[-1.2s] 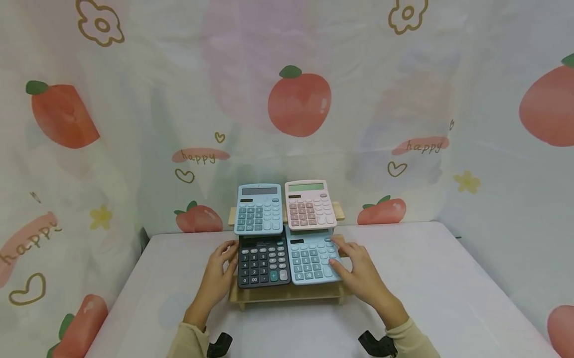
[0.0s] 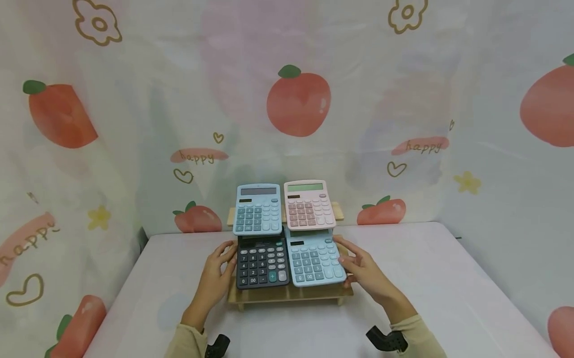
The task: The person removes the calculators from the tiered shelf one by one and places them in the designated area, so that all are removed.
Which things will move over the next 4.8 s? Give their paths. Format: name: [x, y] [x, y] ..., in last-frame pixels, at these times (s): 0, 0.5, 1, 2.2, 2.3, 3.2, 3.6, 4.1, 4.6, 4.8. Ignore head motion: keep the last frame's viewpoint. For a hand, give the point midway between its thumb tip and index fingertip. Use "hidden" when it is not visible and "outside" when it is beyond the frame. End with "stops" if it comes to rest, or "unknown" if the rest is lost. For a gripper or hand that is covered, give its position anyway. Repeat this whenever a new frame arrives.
light blue calculator: [315, 258] [321, 260] [331, 258] [375, 242] [377, 239] [376, 249] [372, 255] stops
right hand: [345, 247] [351, 249] [362, 249] [405, 237] [407, 237] [407, 247] [401, 251] [401, 253] [402, 249] [402, 247]

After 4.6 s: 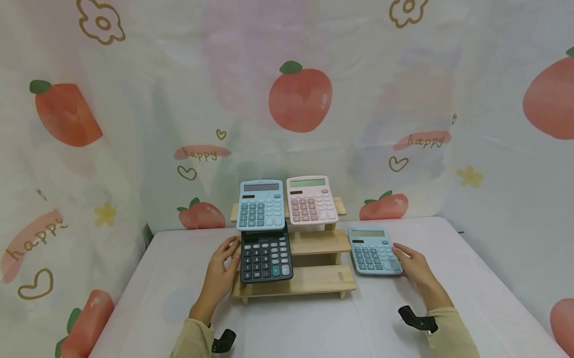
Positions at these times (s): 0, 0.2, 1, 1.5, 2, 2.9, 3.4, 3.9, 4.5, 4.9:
right hand: [404, 244] [404, 242] [403, 236] [393, 232] [373, 234] [332, 249] [314, 256] [299, 256] [295, 256] [293, 257]

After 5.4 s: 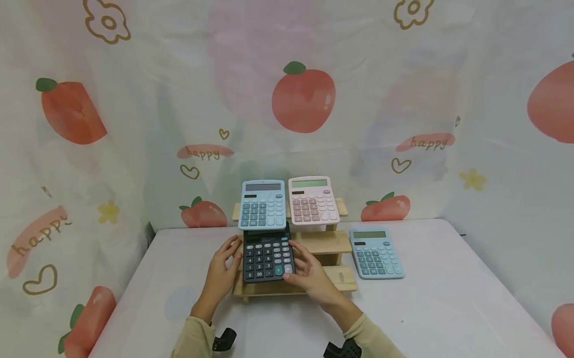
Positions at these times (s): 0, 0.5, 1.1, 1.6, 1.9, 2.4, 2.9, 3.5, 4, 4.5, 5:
black calculator: [268, 255] [272, 255] [284, 260] [299, 263] [308, 263] [323, 262] [334, 262] [351, 255] [364, 248] [372, 242] [381, 239]
right hand: [297, 256] [302, 257] [314, 262] [329, 266] [340, 267] [356, 267] [368, 265] [386, 257] [399, 251] [409, 242] [419, 238]

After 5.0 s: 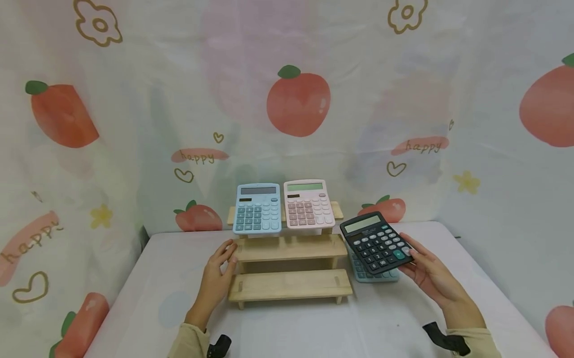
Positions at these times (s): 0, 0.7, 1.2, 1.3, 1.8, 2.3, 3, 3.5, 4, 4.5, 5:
black calculator: [377, 243] [400, 237] [409, 239] [410, 241] [413, 245] [417, 248] [417, 251] [416, 254] stops
right hand: [414, 241] [438, 242] [447, 244] [447, 246] [451, 250] [455, 254] unknown

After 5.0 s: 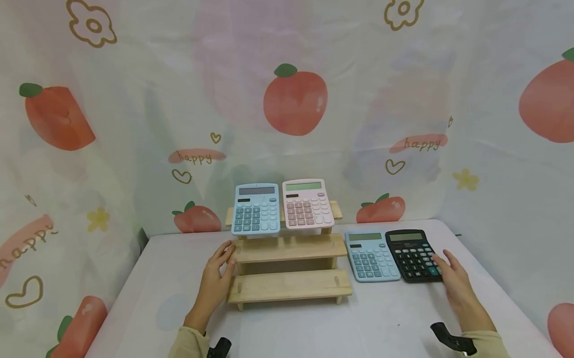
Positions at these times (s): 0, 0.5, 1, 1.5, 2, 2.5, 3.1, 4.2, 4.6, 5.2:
right hand: [451, 248] [451, 246] [444, 241] [425, 237] [411, 241] [396, 239] [366, 226] [336, 214] stops

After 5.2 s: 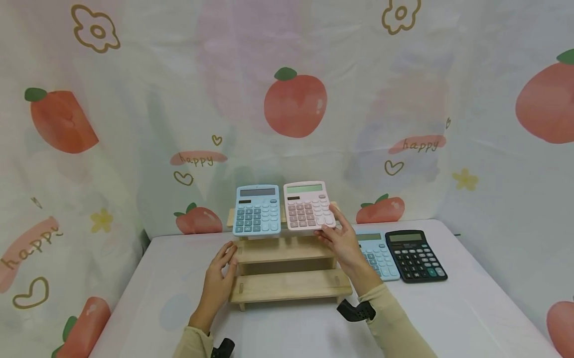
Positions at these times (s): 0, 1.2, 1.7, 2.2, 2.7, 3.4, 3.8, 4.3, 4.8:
pink calculator: [309, 206] [329, 215] [335, 220] [341, 226] [348, 235] [357, 243] [364, 249] [374, 257] [386, 264]
right hand: [336, 214] [358, 224] [366, 229] [372, 236] [379, 244] [390, 252] [396, 258] [407, 268] [420, 277]

